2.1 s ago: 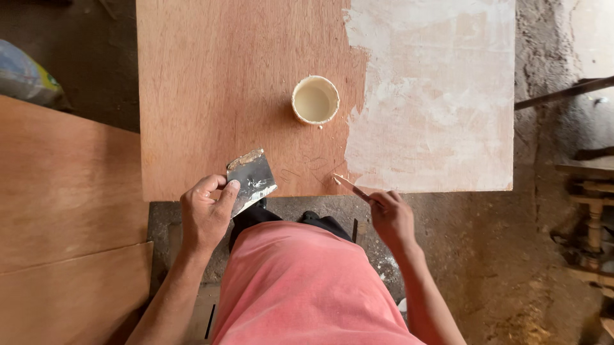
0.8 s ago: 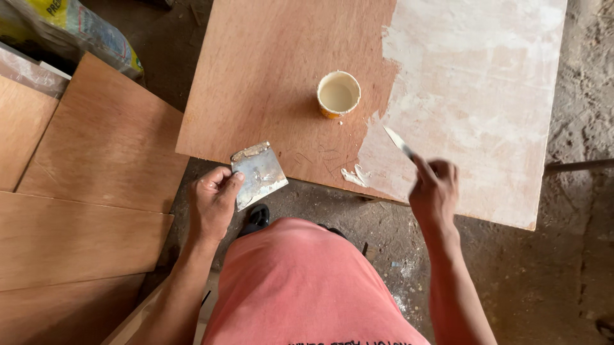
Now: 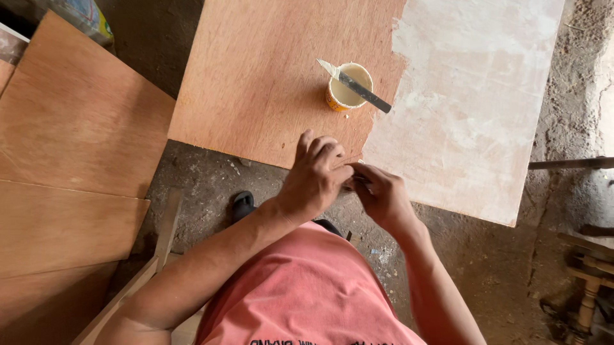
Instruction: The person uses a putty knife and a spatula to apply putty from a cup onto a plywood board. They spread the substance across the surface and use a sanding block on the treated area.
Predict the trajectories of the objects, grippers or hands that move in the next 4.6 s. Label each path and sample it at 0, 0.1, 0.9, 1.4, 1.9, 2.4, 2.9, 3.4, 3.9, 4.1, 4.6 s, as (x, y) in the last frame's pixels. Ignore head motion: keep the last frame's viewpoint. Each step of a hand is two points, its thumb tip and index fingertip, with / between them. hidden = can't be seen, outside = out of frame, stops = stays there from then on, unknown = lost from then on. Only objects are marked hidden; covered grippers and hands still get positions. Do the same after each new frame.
wide flat metal scraper: (355, 174) (364, 174) (381, 167) (397, 168) (412, 168) (433, 162) (290, 118) (359, 122) (294, 147) (314, 141) (393, 157)
left hand: (341, 169)/(345, 166) (345, 174)/(349, 158) (313, 163)/(314, 166) (318, 163)/(316, 166) (317, 161)/(315, 166) (284, 166)/(286, 168) (252, 163)/(261, 167) (246, 148)/(257, 150) (248, 153)/(260, 152) (252, 154)/(261, 156) (277, 149)/(281, 148)
right hand: (350, 180)/(348, 164) (375, 182)/(372, 172) (386, 173)/(366, 165) (399, 173)/(377, 166) (411, 174)/(390, 173) (437, 165)/(432, 155) (278, 133)/(292, 118) (362, 131)/(362, 121) (295, 173)/(280, 149) (318, 160)/(299, 141) (410, 171)/(382, 164)

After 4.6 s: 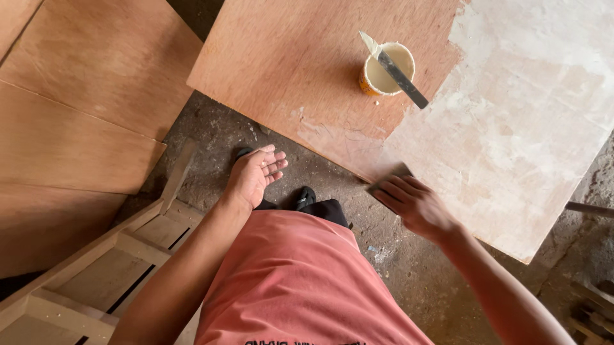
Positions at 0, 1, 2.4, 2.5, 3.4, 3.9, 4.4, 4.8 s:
wide flat metal scraper: (390, 184) (389, 152) (426, 192) (420, 174) (403, 181) (404, 175) (398, 178) (389, 156)
left hand: (267, 152)/(274, 149) (300, 151)/(306, 152) (326, 150)/(330, 153) (329, 152)/(333, 154) (324, 153)/(329, 153) (323, 150)/(326, 152) (331, 149)/(332, 150) (336, 148)/(335, 150)
right hand: (405, 202)/(376, 189) (392, 159)/(376, 155) (426, 197)/(413, 185) (418, 179)/(406, 170) (404, 190)/(390, 180) (407, 186)/(392, 167) (401, 186)/(385, 168) (398, 159)/(378, 147)

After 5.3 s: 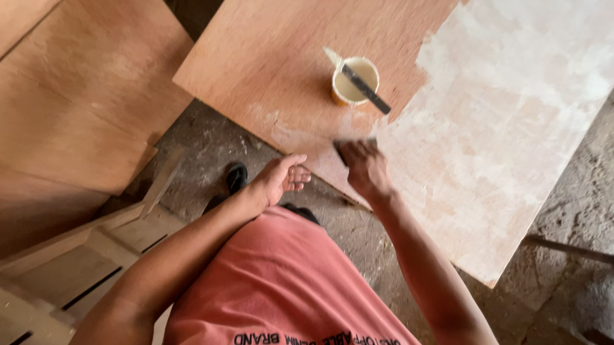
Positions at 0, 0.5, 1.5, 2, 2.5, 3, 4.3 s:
wide flat metal scraper: (354, 149) (380, 199) (370, 211) (392, 228) (449, 247) (421, 219) (242, 189)
left hand: (301, 157)/(305, 163) (294, 155)/(302, 162) (290, 155)/(295, 161) (296, 157)/(295, 169) (308, 162)/(312, 163) (302, 159)/(306, 161) (65, 142)/(72, 147)
right hand: (361, 159)/(342, 144) (380, 203)/(361, 191) (371, 219)/(359, 208) (396, 237)/(382, 221) (443, 252)/(443, 238) (419, 232)/(421, 214) (245, 205)/(248, 194)

